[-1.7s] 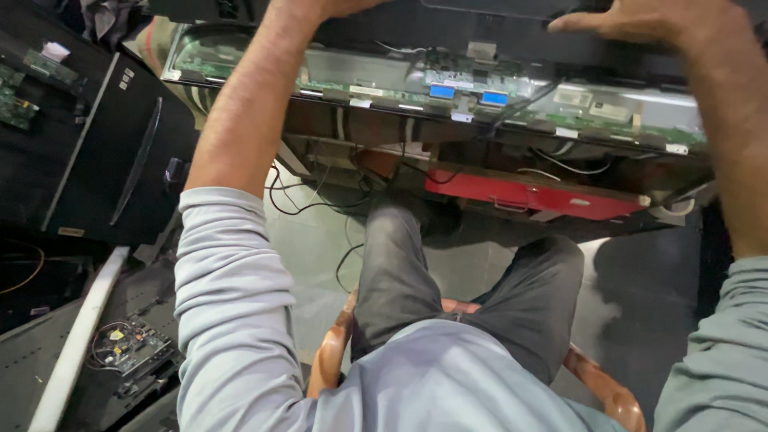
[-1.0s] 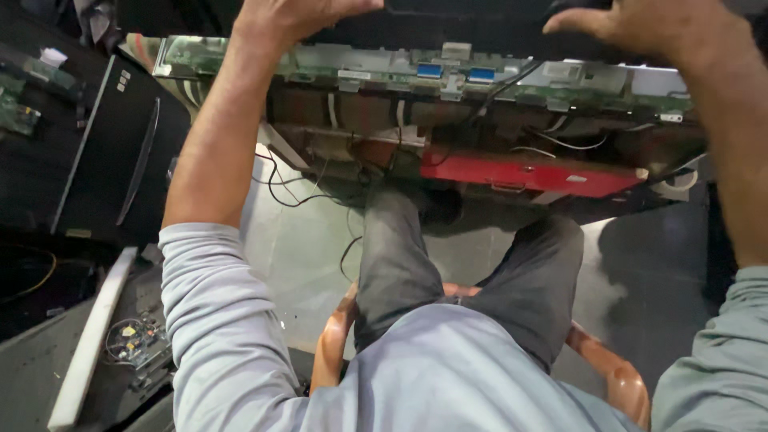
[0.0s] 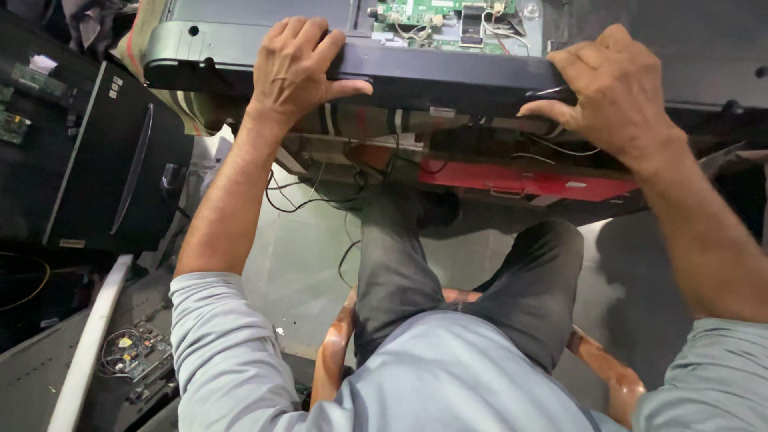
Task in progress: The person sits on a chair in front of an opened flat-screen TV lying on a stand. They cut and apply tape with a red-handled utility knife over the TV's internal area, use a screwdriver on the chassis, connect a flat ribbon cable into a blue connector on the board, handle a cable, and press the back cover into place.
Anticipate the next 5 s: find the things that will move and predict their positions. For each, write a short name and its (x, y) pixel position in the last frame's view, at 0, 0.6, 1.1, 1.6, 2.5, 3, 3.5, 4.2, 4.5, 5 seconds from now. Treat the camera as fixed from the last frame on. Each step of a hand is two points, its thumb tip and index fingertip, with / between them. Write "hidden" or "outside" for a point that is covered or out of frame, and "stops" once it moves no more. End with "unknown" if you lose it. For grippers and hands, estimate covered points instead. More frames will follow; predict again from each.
black TV back cover: (454, 68) (454, 67) (454, 67) (448, 67) (451, 67) (455, 68) (454, 69) (450, 68) (475, 71) (480, 70)
red-handled tool: hidden hidden (693, 78) (681, 80) (692, 85) (694, 101) (500, 241) (479, 260) stops
left hand: (367, 90)/(329, 43) (357, 87)/(333, 17) (318, 114)/(294, 49) (307, 102)/(291, 32) (314, 96)/(303, 28) (366, 111)/(366, 35) (374, 113)/(357, 55) (413, 127)/(396, 91) (458, 96)/(464, 43) (447, 95)/(464, 35)
right hand: (530, 111)/(561, 64) (535, 104)/(561, 48) (630, 121)/(676, 51) (616, 118)/(651, 56) (625, 114)/(658, 45) (645, 118)/(699, 65) (488, 235)/(490, 235) (463, 257)/(471, 257) stops

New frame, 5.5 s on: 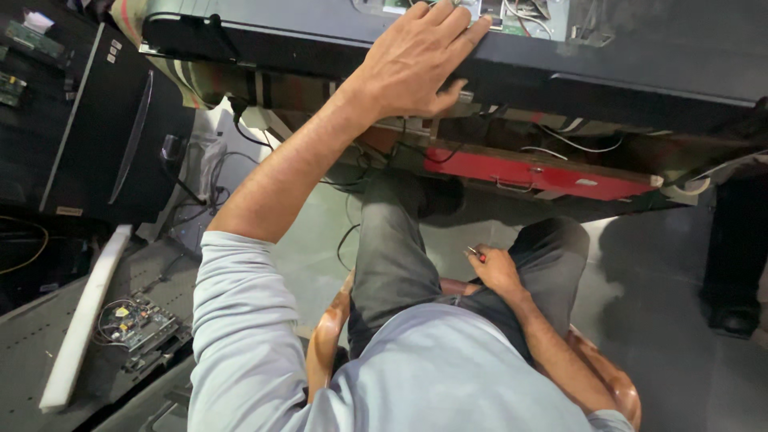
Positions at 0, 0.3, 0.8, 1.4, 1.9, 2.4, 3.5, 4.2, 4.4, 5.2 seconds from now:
black TV back cover: (494, 55) (495, 56) (493, 55) (494, 56) (492, 56) (495, 57) (494, 57) (492, 56) (494, 57) (468, 46)
flat-screen TV with exposed circuit boards: (510, 16) (510, 16) (510, 16) (510, 16) (510, 16) (510, 16) (510, 16) (510, 16) (510, 16) (498, 36)
red-handled tool: (478, 254) (477, 254) (475, 255) (476, 254) (475, 254) (475, 255) (495, 292) hidden hidden (600, 109)
left hand: (457, 79)/(483, 14) (455, 77)/(480, 13) (456, 84)/(481, 17) (457, 86)/(481, 22) (456, 85)/(479, 18) (455, 87)/(478, 20) (455, 87)/(479, 18) (454, 85)/(476, 18) (454, 86)/(477, 18) (365, 77)/(375, 17)
right hand: (462, 248)/(470, 248) (463, 249)/(471, 248) (462, 248)/(470, 250) (461, 248)/(469, 250) (462, 248)/(471, 250) (461, 248)/(469, 249) (491, 285)/(488, 291) (521, 356)/(518, 357) (515, 343)/(512, 344) (604, 136)/(644, 72)

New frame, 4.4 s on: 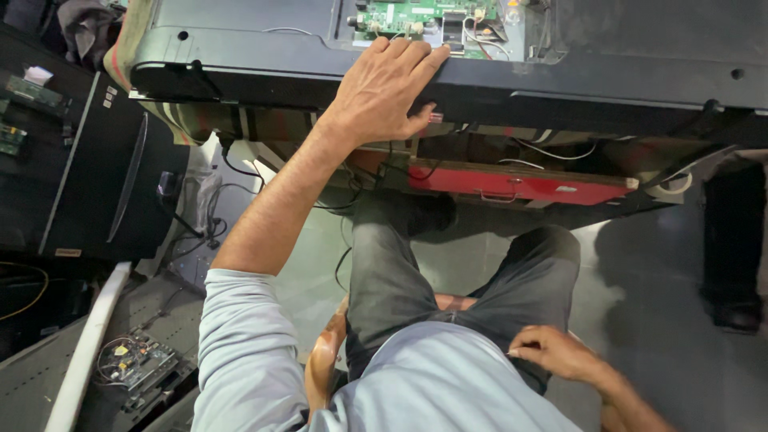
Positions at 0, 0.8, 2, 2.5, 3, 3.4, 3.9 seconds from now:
black TV back cover: (462, 78) (438, 70) (441, 81) (440, 80) (441, 89) (449, 118) (461, 43)
flat-screen TV with exposed circuit boards: (439, 22) (438, 42) (440, 49) (437, 35) (435, 21) (442, 44) (455, 107)
red-handled tool: hidden (570, 119) (559, 132) (567, 124) (576, 138) (587, 170) hidden
left hand: (428, 107)/(442, 44) (346, 105)/(349, 50) (348, 116)/(354, 66) (322, 113)/(320, 61) (326, 117)/(323, 71) (327, 151)/(329, 112) (232, 84)/(258, 28)
right hand: (517, 355)/(514, 356) (578, 144)/(604, 82) (585, 122)/(598, 85) (598, 124)/(605, 84) (596, 134)/(611, 96) (578, 153)/(624, 128) unknown

